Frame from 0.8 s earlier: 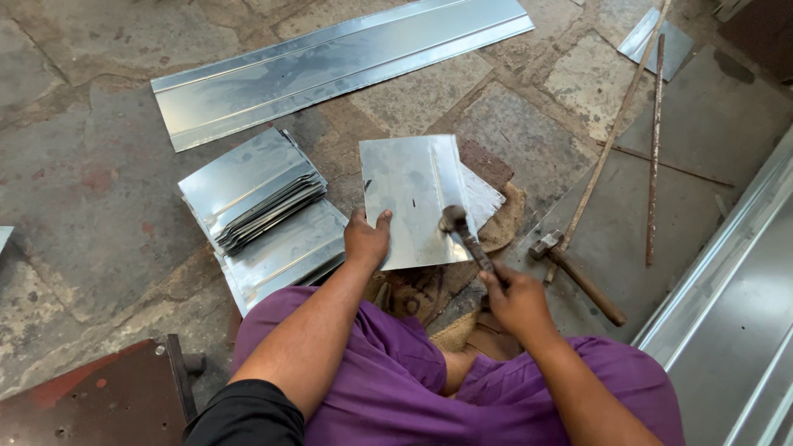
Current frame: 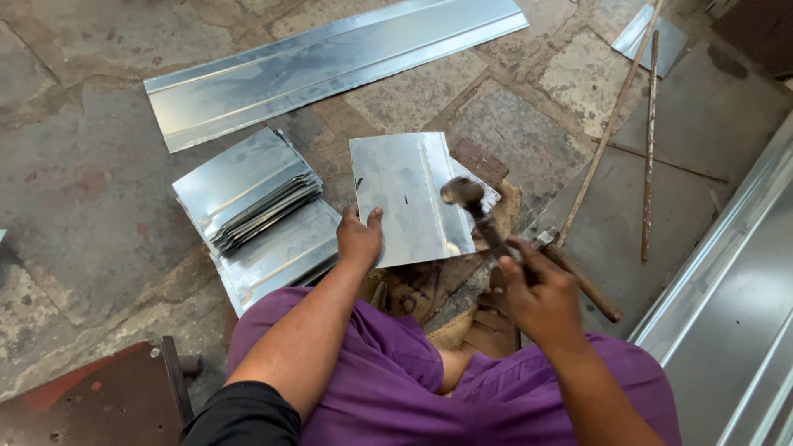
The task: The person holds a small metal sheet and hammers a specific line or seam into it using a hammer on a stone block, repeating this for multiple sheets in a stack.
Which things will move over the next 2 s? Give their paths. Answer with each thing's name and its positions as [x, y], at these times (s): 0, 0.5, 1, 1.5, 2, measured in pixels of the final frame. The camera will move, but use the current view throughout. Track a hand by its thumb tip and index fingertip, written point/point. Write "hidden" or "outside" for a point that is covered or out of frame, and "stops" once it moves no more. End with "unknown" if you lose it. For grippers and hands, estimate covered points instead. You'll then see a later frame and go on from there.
round-headed hammer: [484, 227] [466, 267] [603, 246] [489, 234] [479, 217]
left hand: [379, 209]/[364, 211] [377, 208]/[360, 208] [376, 204]/[354, 204] [373, 205]/[351, 202] [370, 208]/[346, 204]
right hand: [507, 267]/[512, 245] [491, 291]/[497, 268] [565, 273]/[570, 249] [500, 256]/[508, 238] [489, 239]/[495, 222]

